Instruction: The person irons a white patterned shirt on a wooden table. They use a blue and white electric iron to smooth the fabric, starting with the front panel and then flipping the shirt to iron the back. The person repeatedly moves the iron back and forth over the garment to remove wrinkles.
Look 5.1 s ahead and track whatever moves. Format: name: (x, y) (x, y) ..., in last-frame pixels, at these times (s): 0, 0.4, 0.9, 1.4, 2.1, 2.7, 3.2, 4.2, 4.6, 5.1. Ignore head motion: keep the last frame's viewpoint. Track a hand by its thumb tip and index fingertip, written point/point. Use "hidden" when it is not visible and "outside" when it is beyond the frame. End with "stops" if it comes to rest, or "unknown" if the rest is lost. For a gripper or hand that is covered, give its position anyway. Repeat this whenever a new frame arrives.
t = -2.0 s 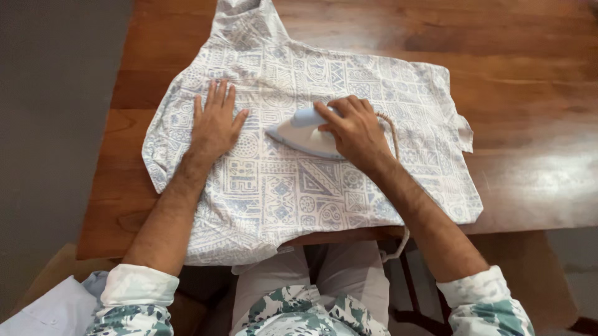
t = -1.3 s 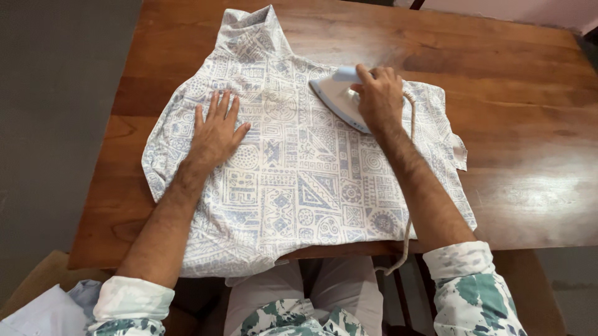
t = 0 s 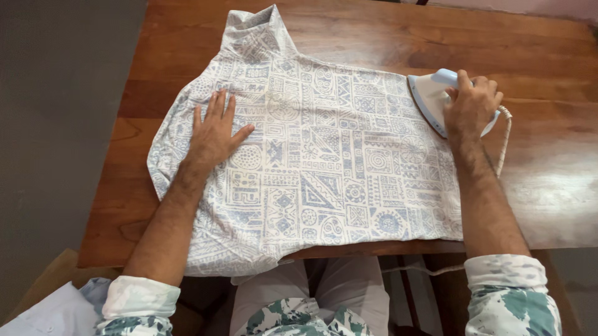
blue and white electric iron: (443, 103) (388, 97) (303, 94) (327, 87) (433, 116) (476, 146) (501, 165) (509, 171) stops
white shirt with pale blue pattern: (305, 155) (305, 155) (305, 155) (305, 155) (305, 155) (305, 155) (305, 155) (315, 142) (309, 146) (309, 154)
left hand: (252, 127)/(231, 98) (253, 128)/(231, 98) (257, 135)/(240, 104) (252, 133)/(238, 103) (248, 127)/(237, 100) (269, 129)/(263, 104) (411, 187)/(416, 159) (363, 208)/(370, 168) (285, 228)/(286, 180) (171, 203)/(202, 182)
right hand: (449, 90)/(459, 77) (396, 82)/(404, 66) (306, 81)/(306, 63) (332, 74)/(334, 56) (441, 104)/(452, 86) (488, 131)/(505, 118) (513, 148)/(539, 135) (408, 231)/(428, 196) (427, 228)/(427, 209) (433, 231)/(426, 215)

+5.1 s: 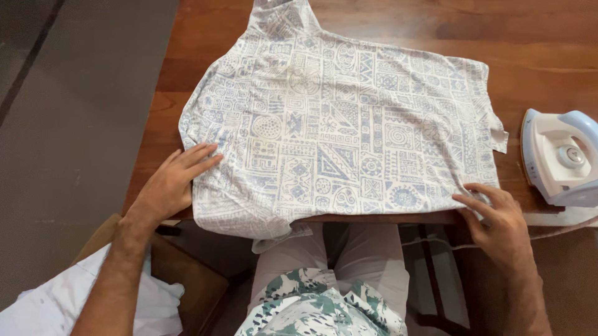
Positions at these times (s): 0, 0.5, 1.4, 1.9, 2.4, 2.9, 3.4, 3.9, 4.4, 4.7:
white shirt with pale blue pattern: (329, 131) (331, 131) (351, 136) (346, 133) (337, 135) (346, 131) (353, 144) (337, 141) (337, 142) (347, 143)
left hand: (195, 178)/(223, 158) (201, 165)/(218, 163) (152, 25)/(154, 22) (218, 2)/(219, 3) (228, 27)/(221, 26) (234, 107)/(224, 96) (273, 150)/(283, 141) outside outside (290, 54)/(294, 33)
right hand: (460, 213)/(454, 196) (461, 192)/(460, 182) (568, 77)/(555, 79) (461, 15)/(462, 17) (418, 43)/(428, 26) (372, 126)/(376, 110) (367, 159)/(367, 143) (352, 161)/(352, 145) (360, 154)/(355, 144) (400, 139)/(403, 118)

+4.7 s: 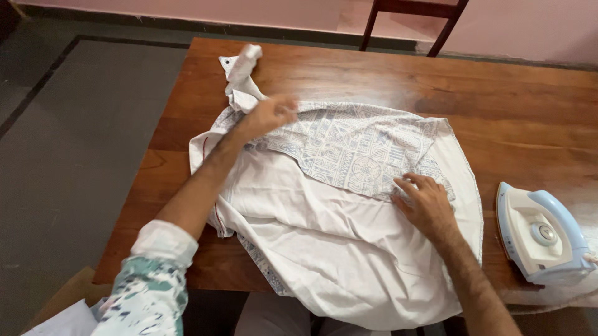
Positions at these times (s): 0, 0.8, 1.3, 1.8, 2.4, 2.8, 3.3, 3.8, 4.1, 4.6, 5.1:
blue and white electric iron: (541, 232) (541, 232) (541, 232) (541, 232) (541, 232) (541, 232) (541, 232) (541, 232) (541, 232) (537, 208) (532, 203)
white shirt with pale blue pattern: (344, 201) (333, 183) (333, 183) (325, 177) (313, 179) (316, 179) (321, 174) (326, 173) (329, 172) (330, 179) (330, 179)
left hand: (293, 120)/(297, 103) (312, 82)/(313, 60) (296, 125)/(298, 110) (308, 146)/(311, 123) (286, 170)/(284, 139) (303, 181)/(301, 146) (331, 233)/(341, 185) (367, 194)/(368, 160) (371, 200)/(374, 165) (359, 191)/(365, 163) (322, 173)/(326, 149)
right hand: (394, 200)/(396, 181) (415, 84)/(435, 66) (382, 143)/(388, 131) (391, 132)/(402, 114) (394, 183)/(408, 162) (410, 180)/(424, 156) (414, 219)/(438, 191) (417, 172)/(429, 151) (426, 174)/(437, 154) (523, 187)/(545, 173) (525, 185)/(549, 185)

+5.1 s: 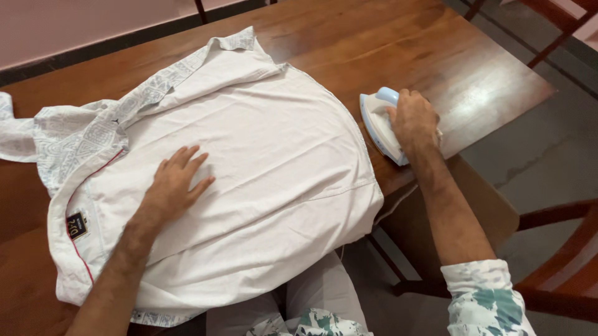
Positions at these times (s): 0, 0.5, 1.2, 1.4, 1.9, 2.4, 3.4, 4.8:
blue and white electric iron: (392, 125) (385, 111) (238, 182) (226, 193) (220, 194) (267, 170) (311, 122) (190, 153)
left hand: (212, 181)/(205, 155) (197, 186)/(190, 161) (186, 195)/(174, 172) (185, 195)/(175, 173) (184, 184)/(182, 162) (180, 186)/(177, 164) (182, 188)/(179, 166) (161, 183)/(136, 165)
right hand: (387, 110)/(402, 102) (388, 101)/(399, 82) (251, 166)/(245, 147) (240, 178)/(234, 159) (231, 183)/(223, 161) (279, 156)/(273, 135) (320, 108)/(323, 88) (205, 139)/(195, 118)

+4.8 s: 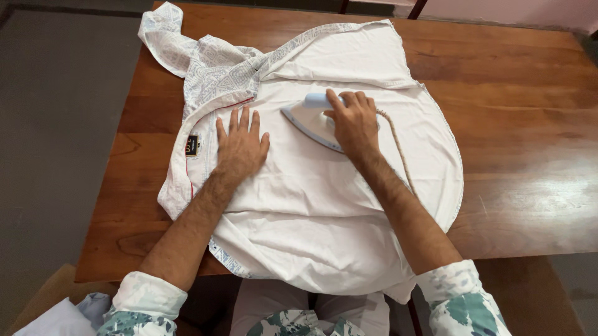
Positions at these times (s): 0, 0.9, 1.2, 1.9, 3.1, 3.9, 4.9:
blue and white electric iron: (320, 120) (409, 111) (420, 116) (392, 151) (404, 187) (352, 183) (434, 186)
left hand: (268, 136)/(253, 112) (267, 137)/(256, 112) (268, 137)/(256, 112) (266, 135)/(255, 111) (303, 176)/(297, 134) (298, 179)/(296, 136) (297, 179)/(296, 135)
right hand: (326, 112)/(328, 91) (422, 105)/(426, 85) (447, 115)/(440, 89) (422, 146)/(402, 125) (430, 175)/(414, 161) (381, 174)/(362, 156) (465, 184)/(455, 161)

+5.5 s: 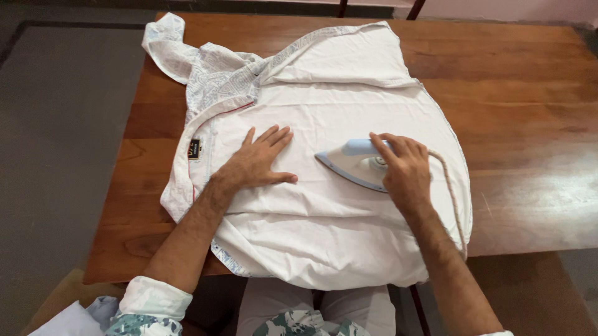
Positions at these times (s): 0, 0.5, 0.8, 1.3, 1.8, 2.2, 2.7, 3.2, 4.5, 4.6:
blue and white electric iron: (361, 164) (324, 150) (328, 129) (384, 115) (425, 134) (412, 128) (350, 120) (313, 129) (295, 123) (295, 123)
left hand: (295, 183)/(288, 134) (295, 178)/(274, 123) (295, 179)/(266, 125) (294, 178)/(266, 127) (292, 165)/(268, 128) (268, 142)/(257, 121) (266, 141)/(248, 115) (273, 155)/(240, 115) (269, 150)/(250, 107) (271, 150)/(252, 106)
right hand: (392, 156)/(372, 134) (353, 142)/(327, 120) (356, 123)/(337, 97) (409, 112)/(398, 86) (437, 129)/(453, 107) (429, 122)/(434, 102) (366, 114)/(365, 94) (328, 121)/(322, 102) (383, 145)/(397, 121) (385, 144)/(398, 121)

